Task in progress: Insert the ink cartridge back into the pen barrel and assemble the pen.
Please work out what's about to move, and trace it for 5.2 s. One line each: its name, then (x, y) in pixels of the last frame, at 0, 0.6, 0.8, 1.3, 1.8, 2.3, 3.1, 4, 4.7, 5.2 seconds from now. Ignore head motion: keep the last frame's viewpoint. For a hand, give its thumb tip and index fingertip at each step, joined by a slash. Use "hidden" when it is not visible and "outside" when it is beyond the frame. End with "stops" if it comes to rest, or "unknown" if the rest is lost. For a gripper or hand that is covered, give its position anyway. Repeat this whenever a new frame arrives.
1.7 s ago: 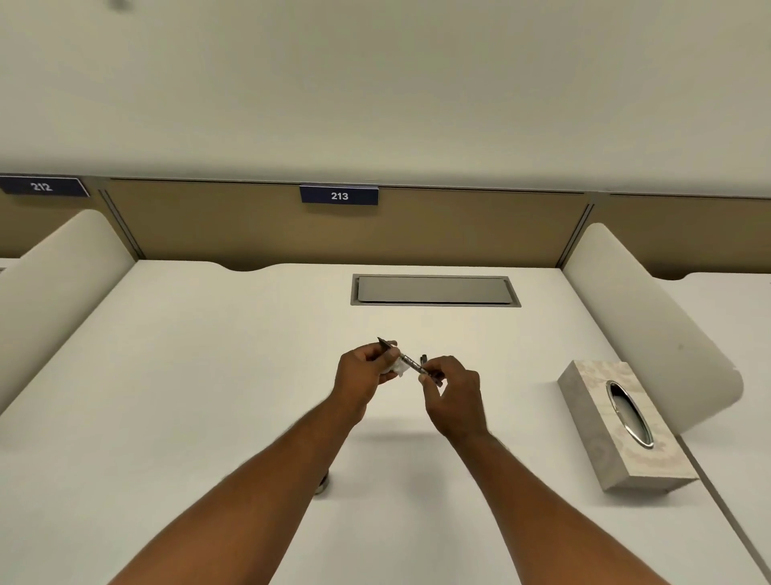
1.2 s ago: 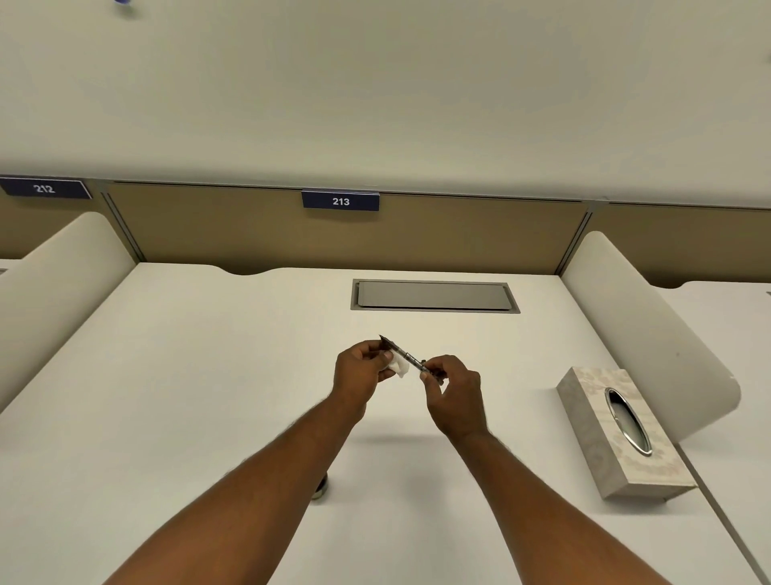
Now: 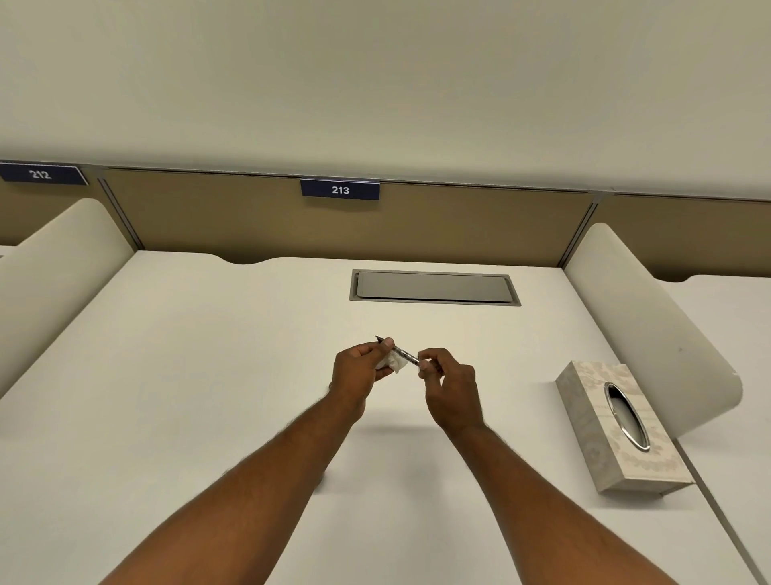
pen nib section with ink cartridge: (383, 341) (380, 345) (377, 345) (376, 350) (371, 350) (371, 351) (373, 352) (366, 351) stops
patterned pen barrel: (412, 359) (408, 363) (406, 363) (403, 368) (404, 367) (406, 369) (405, 368) (397, 365) stops
used white tissue: (393, 361) (390, 364) (388, 365) (385, 370) (382, 369) (382, 369) (384, 370) (379, 369) stops
left hand: (391, 344)/(394, 350) (388, 347)/(391, 352) (385, 347)/(388, 352) (384, 352)/(386, 357) (379, 352)/(383, 357) (379, 350)/(383, 356) (382, 351)/(385, 357) (374, 351)/(378, 357) stops
right hand: (422, 368)/(417, 358) (419, 368)/(412, 375) (408, 375)/(409, 365) (413, 375)/(409, 380) (411, 377)/(411, 372) (411, 383)/(413, 371) (413, 382)/(416, 371) (413, 375)/(402, 365) (405, 375)/(399, 368) (402, 378)/(403, 372)

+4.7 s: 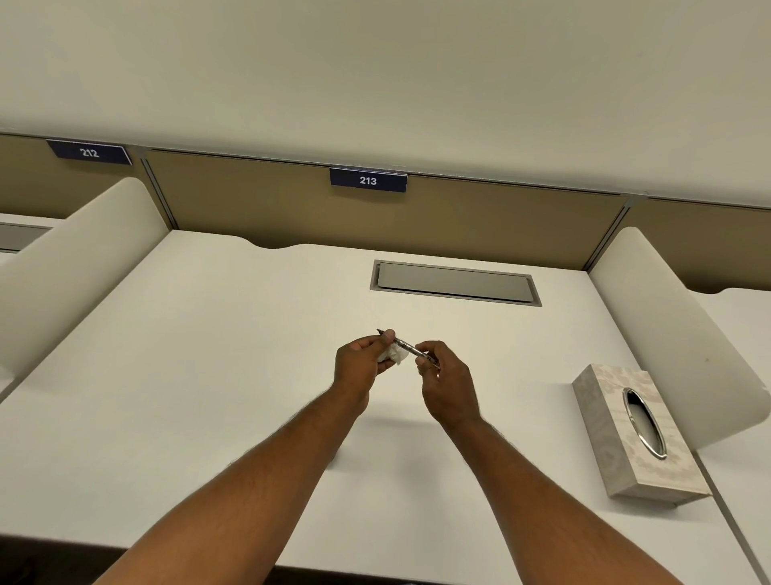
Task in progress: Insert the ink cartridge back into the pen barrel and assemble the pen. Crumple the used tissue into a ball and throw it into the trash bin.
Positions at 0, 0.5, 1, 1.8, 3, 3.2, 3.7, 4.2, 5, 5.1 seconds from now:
pen nib section with ink cartridge: (384, 334) (385, 335) (388, 337) (412, 358) (442, 386) stops
patterned pen barrel: (413, 350) (414, 353) (415, 359) (423, 380) (444, 405) stops
used white tissue: (395, 353) (395, 355) (395, 358) (410, 381) (401, 400) (397, 398) (394, 387) (390, 390) (276, 419) (260, 427)
left hand: (393, 335)/(396, 342) (393, 336)/(395, 343) (395, 340)/(397, 345) (407, 376)/(409, 371) (403, 396)/(394, 388) (397, 394)/(389, 385) (390, 384)/(391, 380) (384, 386)/(392, 387) (271, 418)/(274, 419) (255, 428)/(255, 422)
right hand: (422, 362)/(417, 354) (419, 365)/(420, 358) (414, 372)/(420, 360) (428, 394)/(431, 390) (447, 411)/(450, 411) (445, 407)/(448, 402) (392, 390)/(393, 373) (395, 387)/(388, 382) (282, 418)/(272, 420) (266, 426)/(252, 428)

